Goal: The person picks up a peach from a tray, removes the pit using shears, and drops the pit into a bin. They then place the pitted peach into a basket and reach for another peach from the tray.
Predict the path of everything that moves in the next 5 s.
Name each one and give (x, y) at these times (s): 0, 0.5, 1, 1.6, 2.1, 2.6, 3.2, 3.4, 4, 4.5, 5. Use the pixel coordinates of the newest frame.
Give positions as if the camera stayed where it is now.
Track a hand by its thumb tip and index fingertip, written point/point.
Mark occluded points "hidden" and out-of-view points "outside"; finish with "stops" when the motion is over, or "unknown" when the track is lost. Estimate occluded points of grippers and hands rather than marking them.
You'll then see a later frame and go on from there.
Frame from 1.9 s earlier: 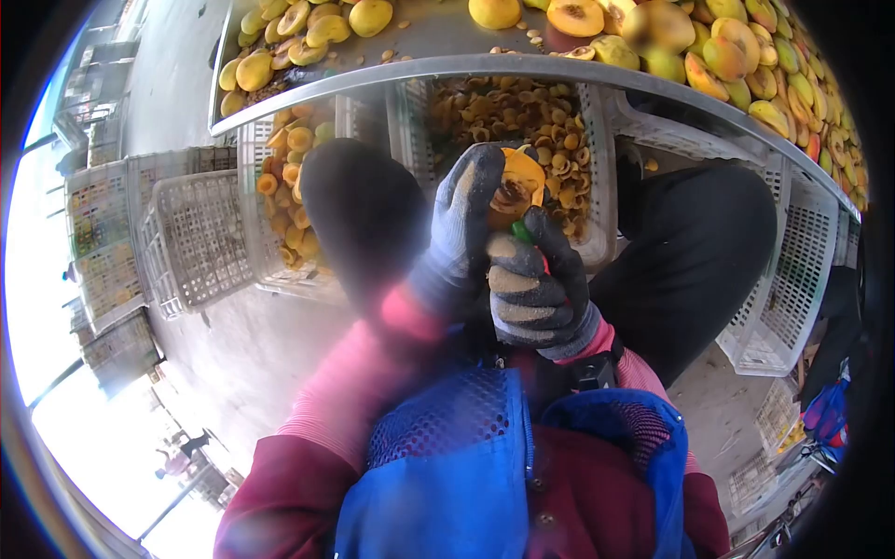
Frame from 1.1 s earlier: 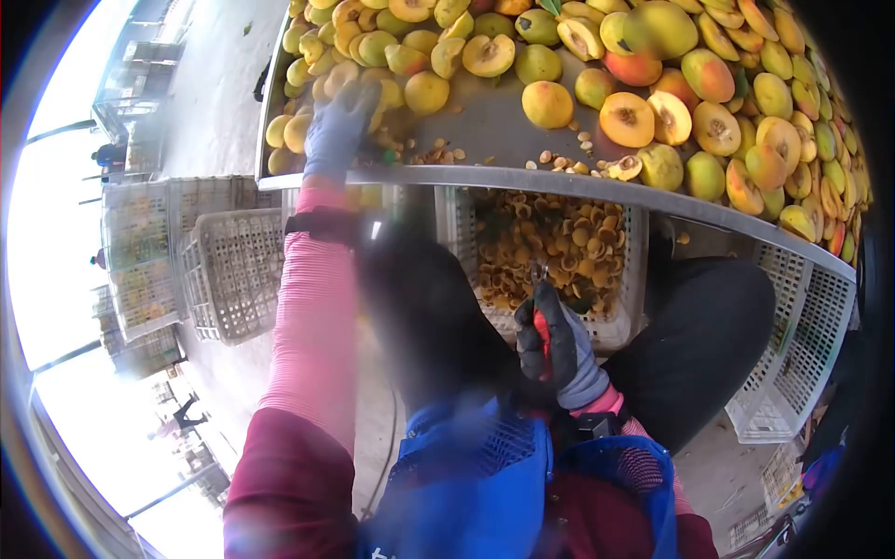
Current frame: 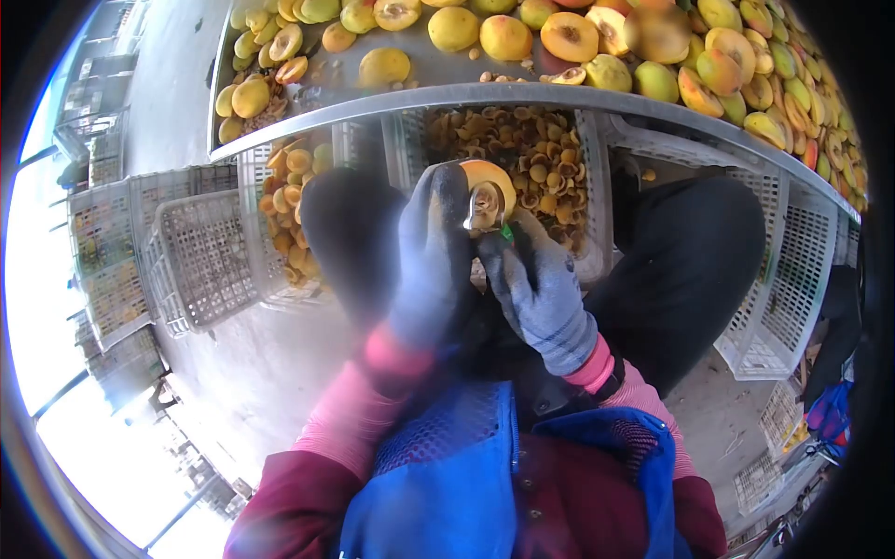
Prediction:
red and green handled pitting tool: (505, 231) (516, 245) (518, 238) (521, 235) (553, 195) (528, 234) (541, 270) (551, 258) (531, 239) (512, 247) (509, 292)
yellow peach half with red blush: (484, 193) (498, 208) (497, 198) (501, 199) (474, 195) (487, 198) (505, 206) (497, 204) (501, 201) (497, 209) (494, 229)
peach pit: (484, 204) (501, 219) (500, 206) (507, 208) (502, 209) (496, 209) (501, 209) (502, 209) (518, 211) hidden hidden
left hand: (445, 172)/(477, 172) (467, 196)/(481, 179) (459, 193)/(463, 171) (472, 185)/(486, 179) (473, 185)/(476, 177) (456, 189)/(483, 186) (509, 226)/(498, 186) (507, 223)/(496, 185) (491, 197)/(494, 183) (497, 202)/(506, 181) (509, 238)/(511, 212)
right hand: (502, 244)/(504, 208) (503, 265)/(508, 228) (503, 255)/(508, 224) (512, 250)/(511, 214) (523, 227)/(534, 190) (517, 248)/(524, 207) (516, 261)/(532, 229) (517, 267)/(530, 232) (518, 248)/(523, 222) (514, 257)/(499, 253) (518, 262)/(513, 313)

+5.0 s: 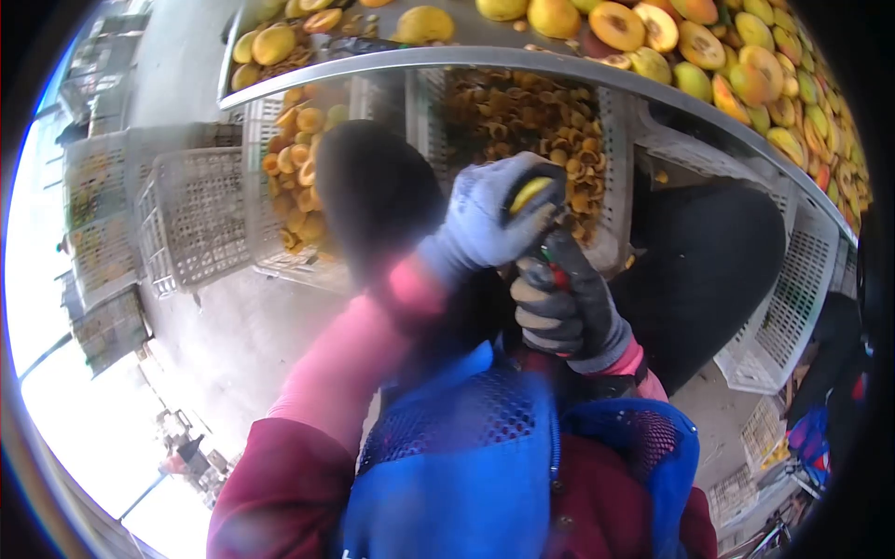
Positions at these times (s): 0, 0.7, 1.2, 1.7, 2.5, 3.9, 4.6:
red and green handled pitting tool: (550, 259) (542, 225) (542, 211) (574, 157) (554, 198) (530, 238) (548, 209)
yellow peach half with red blush: (531, 196) (456, 189) hidden hidden hidden hidden hidden
yellow peach half: (425, 25) (425, 25) (431, 20) (488, 110) (526, 160) (521, 195) (302, 124)
peach pit: hidden (541, 190) (533, 164) hidden hidden hidden hidden
peach pit: hidden hidden hidden (503, 99) (536, 165) (517, 201) hidden
left hand: (552, 203)/(556, 177) (426, 167)/(427, 150) (443, 27)/outside (492, 80)/(485, 66) (509, 132)/(514, 130) (504, 159)/(532, 178) (316, 114)/(288, 97)
right hand: (559, 229)/(554, 281) (559, 210)/(546, 253) (549, 188)/(525, 219) (575, 146)/(547, 161) (537, 215)/(545, 177) (539, 218)/(547, 264) (555, 186)/(534, 215)

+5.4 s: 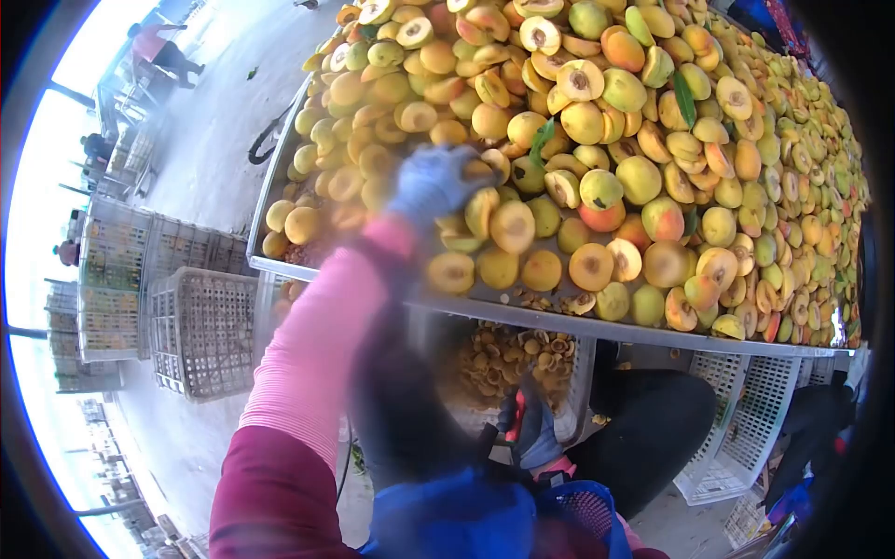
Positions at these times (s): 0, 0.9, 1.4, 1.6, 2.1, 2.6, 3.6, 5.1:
red and green handled pitting tool: (520, 400) (520, 423) (480, 450) (482, 451) (483, 443) (514, 411) (490, 443) (507, 458)
large orange peach half: hidden (491, 413) (467, 428) (468, 432) (485, 425) (483, 402) (481, 422) (478, 425)
peach pit: hidden (493, 414) (467, 436) (469, 440) hidden hidden (482, 431) (510, 435)
left hand: (485, 174)/(467, 146) (453, 402)/(477, 384) (451, 419)/(461, 402) (459, 427)/(461, 408) (469, 419)/(477, 402) (471, 414)/(470, 388) (479, 421)/(480, 403) (461, 415)/(475, 399)
right hand: (527, 384)/(513, 398) (506, 420)/(498, 406) (471, 460)/(479, 445) (472, 462)/(483, 440) (480, 453)/(471, 451) (493, 424)/(496, 398) (477, 456)/(487, 431) (520, 441)/(510, 478)

